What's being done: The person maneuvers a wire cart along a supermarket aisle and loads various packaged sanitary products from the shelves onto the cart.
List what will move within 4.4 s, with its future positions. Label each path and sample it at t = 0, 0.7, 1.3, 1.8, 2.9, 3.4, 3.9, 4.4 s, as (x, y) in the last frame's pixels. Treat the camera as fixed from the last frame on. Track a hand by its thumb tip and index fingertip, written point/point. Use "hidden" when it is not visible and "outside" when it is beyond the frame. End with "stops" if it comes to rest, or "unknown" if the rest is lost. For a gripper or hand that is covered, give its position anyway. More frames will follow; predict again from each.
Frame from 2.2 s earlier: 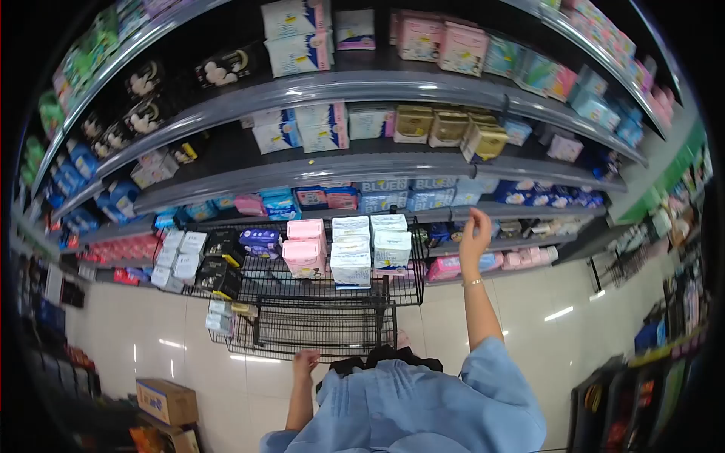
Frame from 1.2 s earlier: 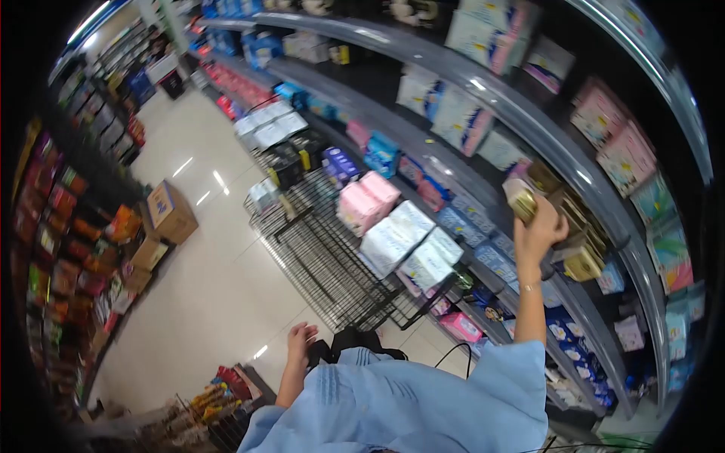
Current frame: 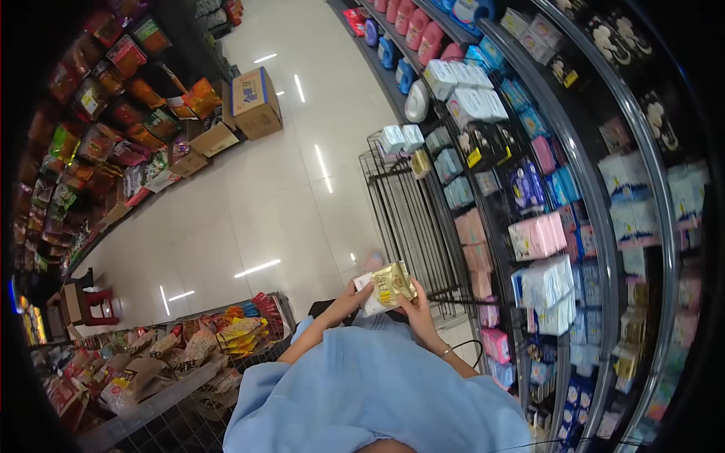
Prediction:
gold and white sanitary pad pack: (385, 288) (400, 208) (404, 162) stops
left hand: (372, 284)/(368, 280) (375, 232)/(374, 232) (345, 244)/(346, 247) (345, 245)/(347, 247) (343, 243)/(346, 245) (347, 242)/(348, 244) (361, 216)/(359, 212) (403, 238)/(405, 239)
right hand: (401, 296)/(409, 277) (407, 215)/(420, 206) (406, 173)/(416, 161) (403, 169)/(414, 157) (402, 169)/(416, 163) (402, 193)/(415, 188) (398, 249)/(404, 243) (401, 284)/(408, 285)

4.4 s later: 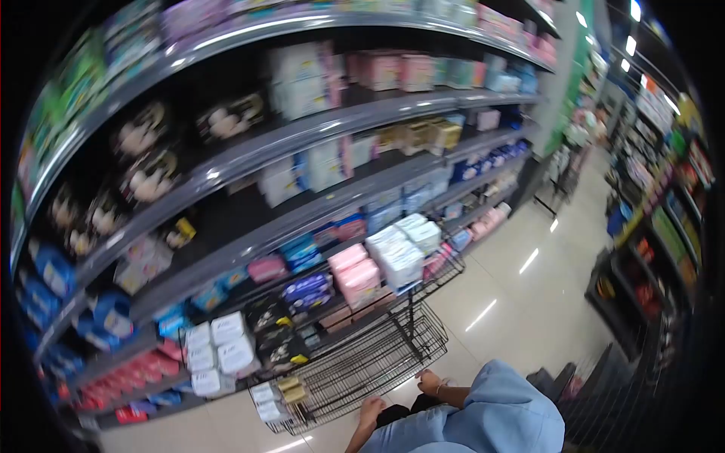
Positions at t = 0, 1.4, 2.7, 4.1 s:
gold and white sanitary pad pack: (412, 137) (412, 137) (423, 152) (363, 420)
left hand: (382, 400)/(382, 397) (439, 337)/(437, 337) (469, 310)/(461, 314) (406, 436)/(402, 435)
right hand: (420, 384)/(417, 377) (449, 170)/(450, 159) (426, 163)/(436, 143) (364, 418)/(350, 408)

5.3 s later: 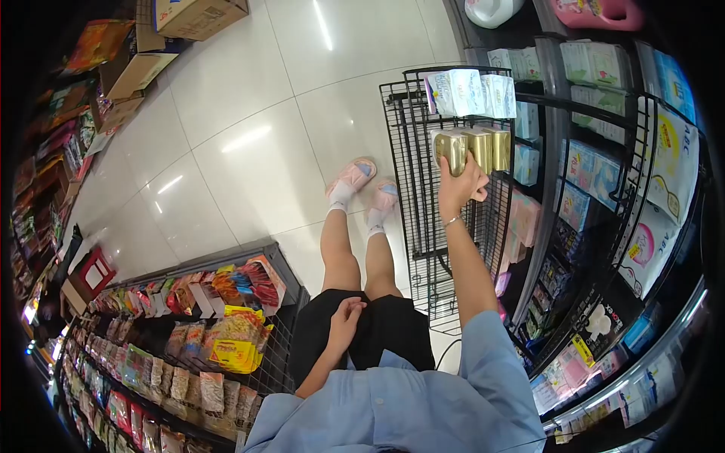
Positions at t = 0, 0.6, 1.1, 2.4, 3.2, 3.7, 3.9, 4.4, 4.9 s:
gold and white sanitary pad pack: (600, 417) (600, 417) (600, 417) (600, 417) (600, 417) (604, 410) (593, 430) outside (396, 438)
left hand: (358, 306)/(359, 300) (336, 297)/(338, 291) (369, 307)/(367, 295) (440, 403)/(446, 396) (466, 411)/(475, 407) (459, 415)/(464, 411) (462, 416)/(467, 412) (409, 426)/(413, 423) (375, 440)/(375, 424)
right hand: (443, 160)/(468, 154) (445, 166)/(474, 160) (404, 298)/(413, 292) (458, 413)/(463, 412) (586, 425)/(595, 431) (600, 410)/(608, 414) (589, 428)/(594, 436) outside outside/(421, 452)

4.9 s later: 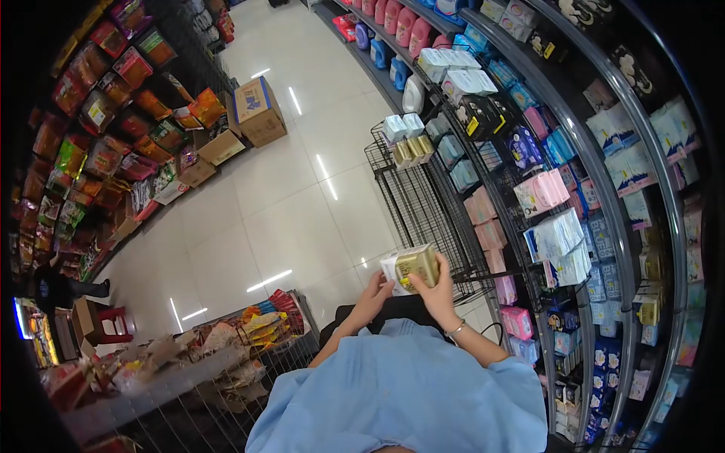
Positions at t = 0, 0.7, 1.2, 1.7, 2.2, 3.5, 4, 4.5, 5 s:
gold and white sanitary pad pack: (410, 270) (373, 170) (383, 155) (391, 154) stops
left hand: (390, 282)/(387, 269) (384, 177)/(366, 179) (389, 154)/(371, 159) (397, 155)/(384, 155) (400, 152)/(387, 153) (343, 163)/(348, 162) (398, 222)/(400, 217) (441, 243)/(441, 239) (454, 253)/(456, 249)
right hand: (414, 276)/(434, 251) (378, 176)/(385, 155) (397, 151)/(403, 140) (401, 152)/(407, 143) (404, 156)/(408, 147) (411, 224)/(408, 224) (478, 336)/(477, 334) (517, 378)/(519, 382) (620, 344)/(632, 345)

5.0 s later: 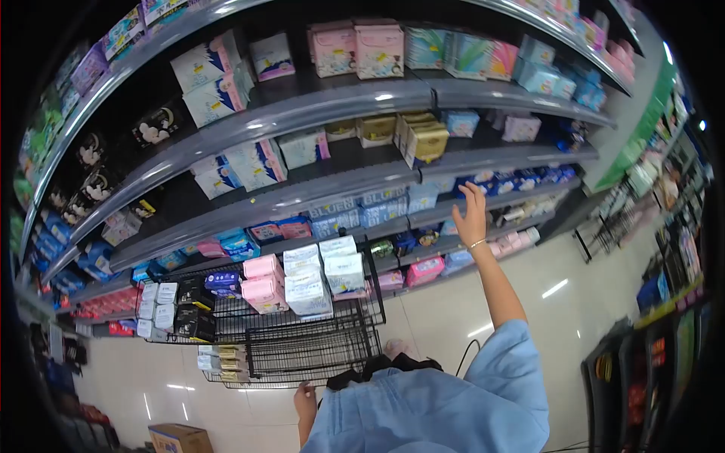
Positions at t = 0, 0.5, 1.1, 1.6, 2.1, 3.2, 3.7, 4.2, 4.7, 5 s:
gold and navy sanitary pad pack: (427, 144) (428, 145) (348, 240) (259, 378) (251, 344) stops
left hand: (311, 387)/(308, 383) (352, 396)/(345, 393) (328, 408)/(321, 407) (320, 423)/(317, 424) (305, 403)/(303, 402) (305, 411)/(305, 411) (320, 416)/(316, 411) (401, 370)/(394, 365) (441, 282)/(428, 266) (442, 164)/(409, 152)
right hand: (458, 208)/(464, 187) (433, 156)/(441, 129) (362, 261)/(366, 221) (258, 381)/(255, 366) (250, 348)/(248, 335) (264, 370)/(258, 357) (317, 416)/(321, 412) (439, 357)/(442, 349) (465, 290)/(462, 284) (478, 249)/(475, 244)

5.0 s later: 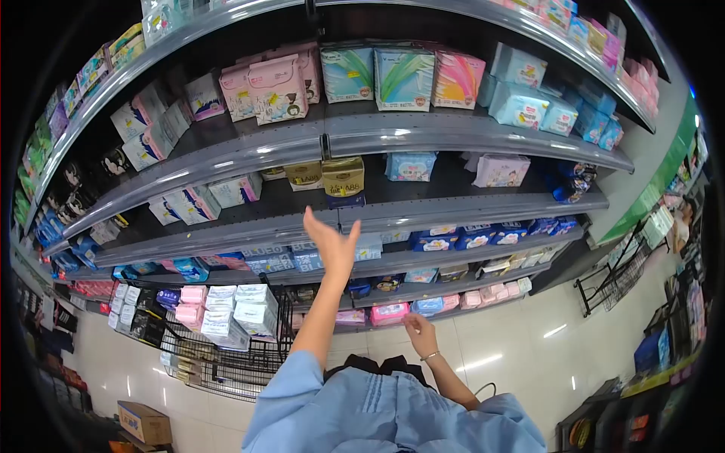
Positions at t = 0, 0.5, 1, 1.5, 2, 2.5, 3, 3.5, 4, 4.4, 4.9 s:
gold and navy sanitary pad pack: (343, 181) (341, 179) (368, 272) outside outside outside (194, 403) (201, 363) (206, 361) stops
left hand: (355, 224)/(309, 210) (370, 177)/(319, 177) (394, 284)/(345, 275) outside outside outside (205, 448)/(191, 439) (207, 443)/(203, 442) (214, 438)/(213, 438) (199, 431)/(199, 430) (67, 391)/(64, 392)
right hand: (406, 323)/(405, 316) (422, 271)/(417, 266) (416, 277)/(412, 244) outside outside outside/(194, 445) (186, 404)/(182, 390) (196, 366)/(192, 356) (201, 364)/(196, 354) (197, 369)/(191, 360) (176, 413)/(171, 406)

